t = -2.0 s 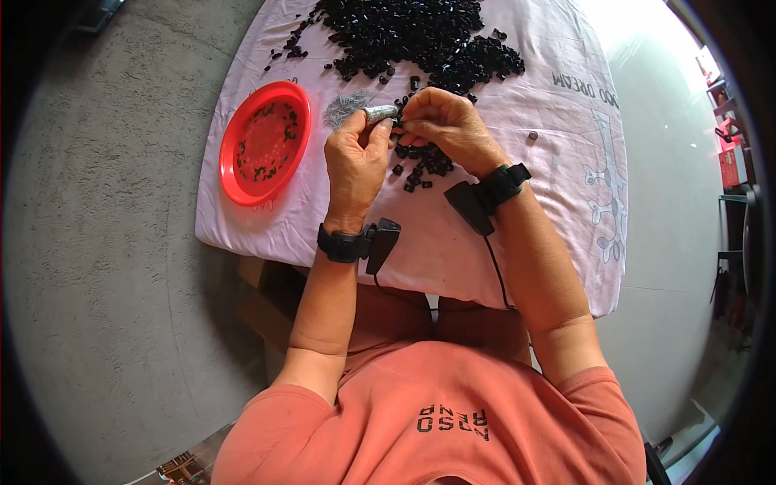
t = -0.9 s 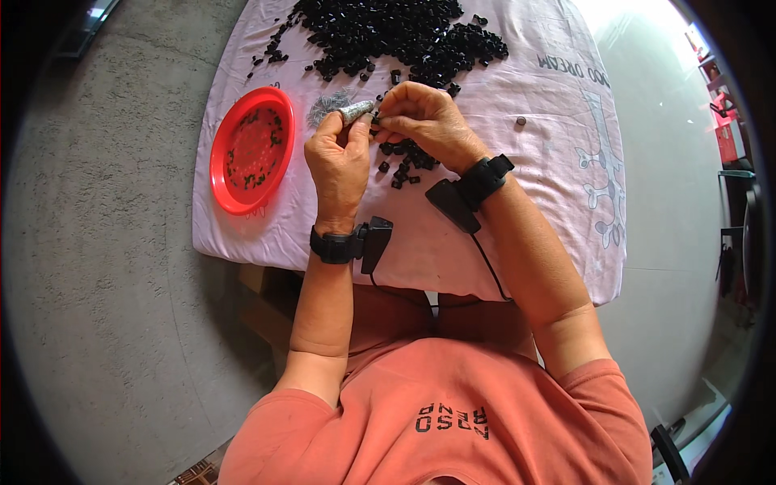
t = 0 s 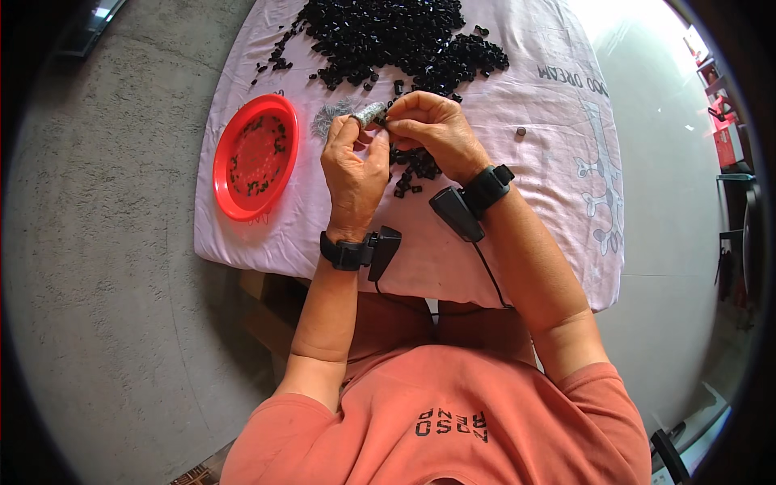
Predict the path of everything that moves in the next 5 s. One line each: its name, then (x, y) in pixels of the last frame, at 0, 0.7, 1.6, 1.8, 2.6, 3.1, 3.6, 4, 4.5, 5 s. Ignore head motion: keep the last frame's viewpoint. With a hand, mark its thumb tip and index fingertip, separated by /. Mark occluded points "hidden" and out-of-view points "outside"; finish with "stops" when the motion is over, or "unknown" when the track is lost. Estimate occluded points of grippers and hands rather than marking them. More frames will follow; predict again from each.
small black plastic clip: (381, 120) (386, 112) (410, 95) (409, 96) (407, 99) (390, 94) (378, 91) (379, 94) (277, 128) (265, 165)
left hand: (382, 133)/(375, 127) (384, 126)/(380, 105) (420, 106)/(416, 87) (420, 107)/(415, 87) (417, 106)/(411, 88) (405, 100)/(397, 84) (391, 96)/(381, 80) (392, 99)/(384, 83) (289, 123)/(276, 114) (321, 114)/(320, 108)
right hand: (391, 123)/(387, 113) (395, 114)/(389, 103) (423, 93)/(420, 86) (426, 96)/(422, 88) (423, 97)/(422, 88) (464, 74)/(458, 67) (469, 69)/(444, 70) (455, 76)/(434, 79) (404, 169)/(397, 154) (411, 151)/(402, 142)

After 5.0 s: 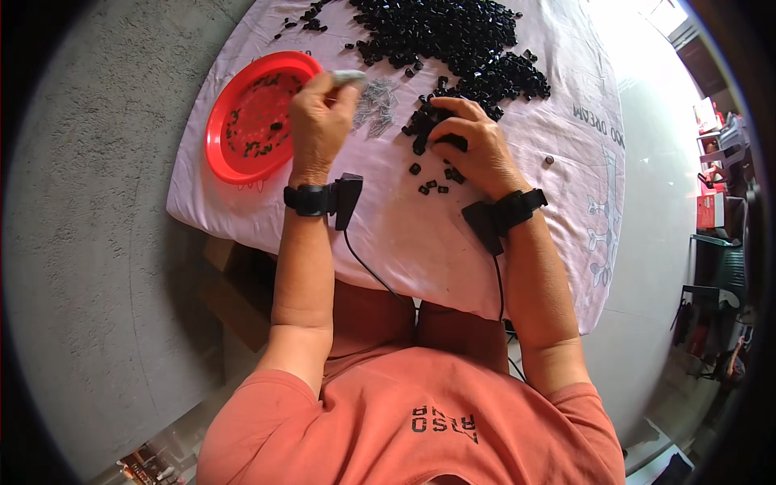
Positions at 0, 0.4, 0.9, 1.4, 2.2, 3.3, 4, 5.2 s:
left hand: (357, 87)/(357, 81) (391, 127)/(397, 119) (410, 128)/(417, 121) (409, 184)/(408, 177) (408, 161)/(408, 156) (359, 135)/(365, 123) (360, 132)/(360, 126) (360, 138)/(361, 131)
right hand: (439, 150)/(434, 139) (429, 177)/(418, 170) (449, 129)/(441, 112) (508, 91)/(487, 80) (456, 112)/(449, 110) (445, 116)/(435, 109) (442, 118)/(432, 112) (435, 124)/(425, 114)

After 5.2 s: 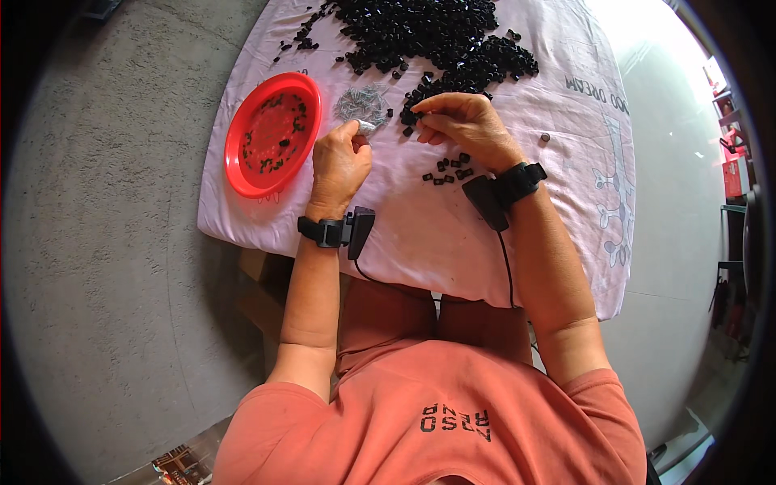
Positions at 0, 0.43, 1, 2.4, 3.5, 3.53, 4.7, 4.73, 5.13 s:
thin metal pin: (415, 113) (415, 113) (414, 114) (413, 124) (403, 131) (403, 132) (404, 124) (405, 124) (406, 117)
left hand: (362, 143)/(361, 136) (357, 144)/(359, 141) (358, 140)/(356, 133) (365, 127)/(371, 112) (396, 129)/(401, 117) (395, 129)/(401, 118) (402, 128)/(399, 111) (402, 129)/(400, 111) (371, 134)/(367, 131)
right hand: (423, 120)/(413, 112) (423, 119)/(413, 114) (423, 119)/(413, 114) (418, 123)/(412, 122) (411, 133)/(407, 133) (411, 133)/(407, 132) (411, 126)/(405, 129) (411, 126)/(406, 129) (413, 118)/(409, 123)

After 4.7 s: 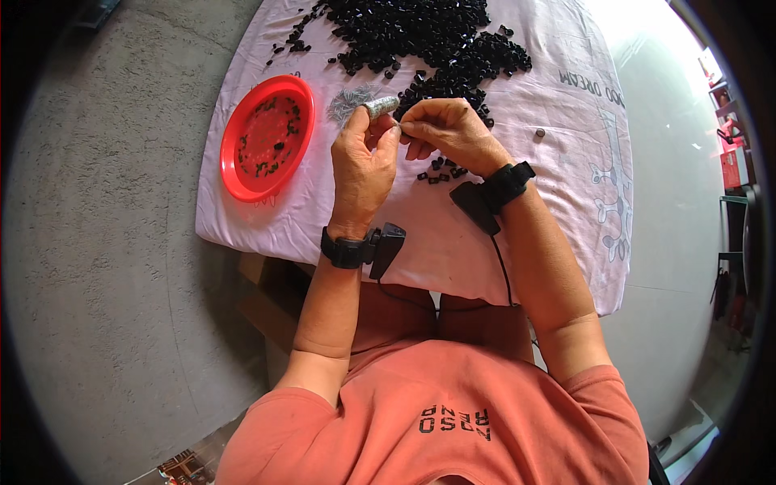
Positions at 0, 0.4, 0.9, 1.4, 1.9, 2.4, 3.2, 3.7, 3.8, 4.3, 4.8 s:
thin metal pin: (398, 124) (398, 117) (399, 123) (398, 121) (394, 119) (398, 122) (401, 126) (402, 125) (403, 123) (403, 119) (419, 99)
left hand: (395, 129)/(392, 111) (364, 135)/(360, 132) (380, 125)/(378, 112) (391, 122)/(390, 110) (386, 120)/(386, 105) (391, 124)/(390, 109) (395, 123)/(397, 110) (397, 120)/(400, 106) (396, 119)/(399, 103) (394, 118)/(400, 98) (378, 113)/(381, 100)
right hand: (404, 125)/(399, 129) (406, 118)/(402, 122) (405, 124)/(401, 125) (405, 121)/(399, 123) (412, 122)/(400, 118) (411, 126)/(400, 119) (404, 129)/(400, 125) (406, 128)/(403, 131) (406, 127)/(403, 131) (408, 122)/(403, 125) (428, 99)/(420, 100)

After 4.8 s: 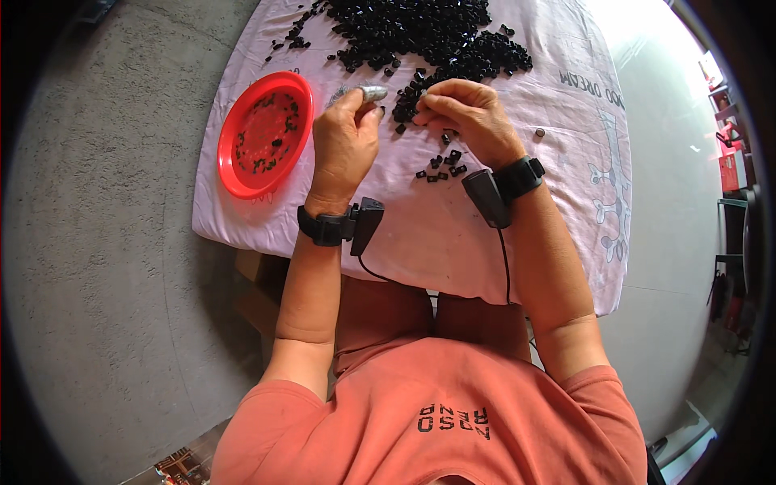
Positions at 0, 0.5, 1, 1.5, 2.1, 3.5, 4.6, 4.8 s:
thin metal pin: (421, 97) (437, 85) (434, 87) (428, 96) (415, 117) (406, 125) hidden hidden
left hand: (379, 110)/(382, 97) (438, 147)/(445, 138) (450, 160)/(448, 150) (434, 149)/(446, 135) (383, 113)/(390, 112) (396, 125)/(399, 112) (396, 124)/(394, 119) (395, 124)/(393, 122)
right hand: (429, 98)/(422, 98) (453, 81)/(445, 80) (446, 85)/(438, 84) (439, 93)/(431, 94) (427, 111)/(421, 110) (411, 127)/(406, 126) (411, 128)/(407, 114) (410, 128)/(406, 113)

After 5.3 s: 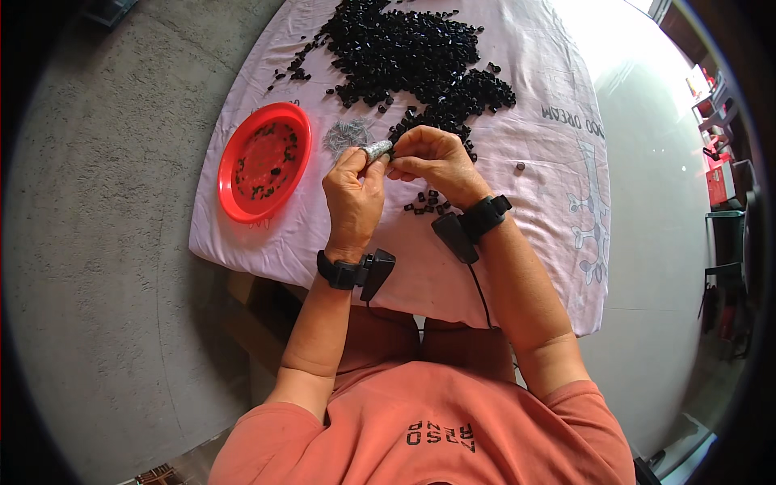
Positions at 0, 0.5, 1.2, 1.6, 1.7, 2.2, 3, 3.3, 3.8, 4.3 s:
left hand: (383, 158)/(382, 153) (384, 159)/(383, 155) (396, 164)/(384, 147) (393, 162)/(386, 148) (393, 162)/(388, 146) (396, 169)/(390, 154) (400, 168)/(395, 155) (401, 171)/(395, 157) (403, 166)/(394, 159) (399, 156)/(398, 145)
right hand: (397, 160)/(396, 151) (397, 162)/(397, 154) (403, 149)/(398, 143) (403, 149)/(397, 144) (404, 150)/(398, 145) (402, 156)/(400, 151) (402, 157)/(404, 150) (401, 158)/(405, 149) (401, 155)/(404, 150) (409, 157)/(415, 141)

